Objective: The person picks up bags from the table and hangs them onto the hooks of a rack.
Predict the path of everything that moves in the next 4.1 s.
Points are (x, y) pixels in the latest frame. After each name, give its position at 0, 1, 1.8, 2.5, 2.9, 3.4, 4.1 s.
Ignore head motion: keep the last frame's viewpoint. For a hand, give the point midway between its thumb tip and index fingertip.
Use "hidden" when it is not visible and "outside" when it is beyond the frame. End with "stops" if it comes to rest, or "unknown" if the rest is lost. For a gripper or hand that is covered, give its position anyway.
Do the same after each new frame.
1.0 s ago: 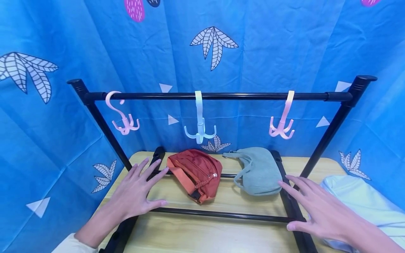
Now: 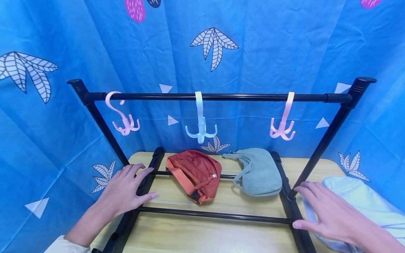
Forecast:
left hand: (152, 182) (137, 181) (131, 179) (125, 175) (125, 171) stops
right hand: (291, 205) (298, 199) (302, 190) (303, 185) (304, 179) (304, 179) (308, 180)

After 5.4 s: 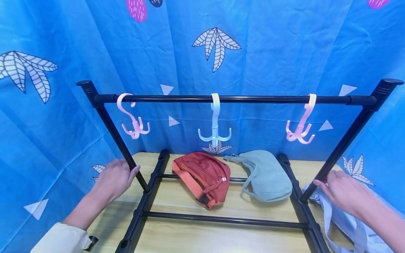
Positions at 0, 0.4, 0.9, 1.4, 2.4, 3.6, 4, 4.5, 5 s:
left hand: (130, 174) (131, 174) (131, 175) (131, 174) (130, 176) (144, 178) (155, 175) (166, 175) (175, 177)
right hand: (320, 183) (321, 180) (321, 182) (320, 182) (324, 186) (312, 191) (305, 189) (295, 184) (285, 183)

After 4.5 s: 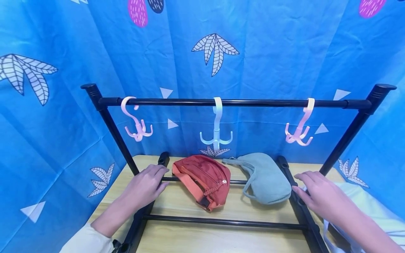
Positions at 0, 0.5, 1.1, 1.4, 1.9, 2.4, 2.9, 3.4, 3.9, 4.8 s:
left hand: (165, 177) (174, 179) (183, 185) (185, 185) (187, 186) (189, 187) (189, 187) (192, 185) (192, 186) (189, 191)
right hand: (292, 185) (282, 184) (269, 184) (263, 185) (252, 186) (246, 188) (240, 188) (235, 189) (228, 192) (219, 195)

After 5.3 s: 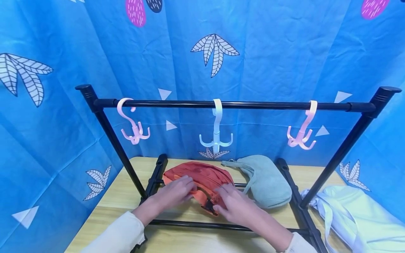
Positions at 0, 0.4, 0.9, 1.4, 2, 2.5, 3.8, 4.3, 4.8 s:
red waist bag with orange strap: (200, 183) (200, 182) (200, 182) (200, 182) (201, 182) (200, 183) (196, 184) (192, 199) (182, 198)
left hand: (192, 194) (193, 195) (196, 197) (198, 199) (200, 198) (196, 194) (186, 187) (178, 181) (166, 175)
right hand: (212, 200) (208, 201) (204, 201) (203, 200) (205, 201) (204, 196) (199, 187) (194, 181) (184, 175)

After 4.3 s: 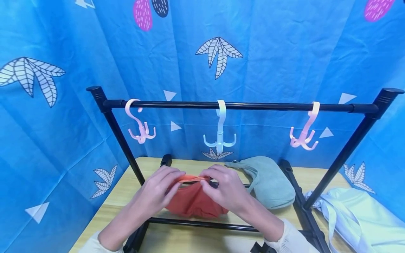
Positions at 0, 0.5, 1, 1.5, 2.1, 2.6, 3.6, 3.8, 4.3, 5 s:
red waist bag with orange strap: (196, 197) (186, 196) (177, 190) (170, 187) (161, 179) (155, 172) (151, 169) (151, 168) (152, 171) (152, 173)
left hand: (182, 180) (171, 173) (157, 166) (147, 162) (136, 154) (128, 143) (121, 124) (123, 122) (125, 123) (128, 126)
right hand: (197, 180) (188, 173) (178, 169) (172, 164) (164, 154) (159, 146) (150, 135) (150, 134) (149, 135) (149, 138)

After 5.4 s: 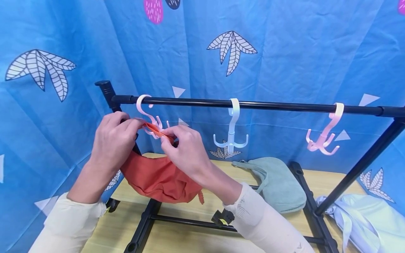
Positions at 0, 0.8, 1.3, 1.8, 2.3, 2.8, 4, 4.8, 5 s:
red waist bag with orange strap: (160, 175) (163, 178) (163, 177) (165, 177) (167, 179) (165, 181) (168, 180) stops
left hand: (138, 123) (138, 131) (138, 136) (141, 139) (139, 142) (133, 142) (142, 158) (167, 170) (174, 171)
right hand: (159, 136) (164, 141) (165, 144) (165, 147) (173, 146) (180, 151) (202, 171) (225, 182) (232, 184)

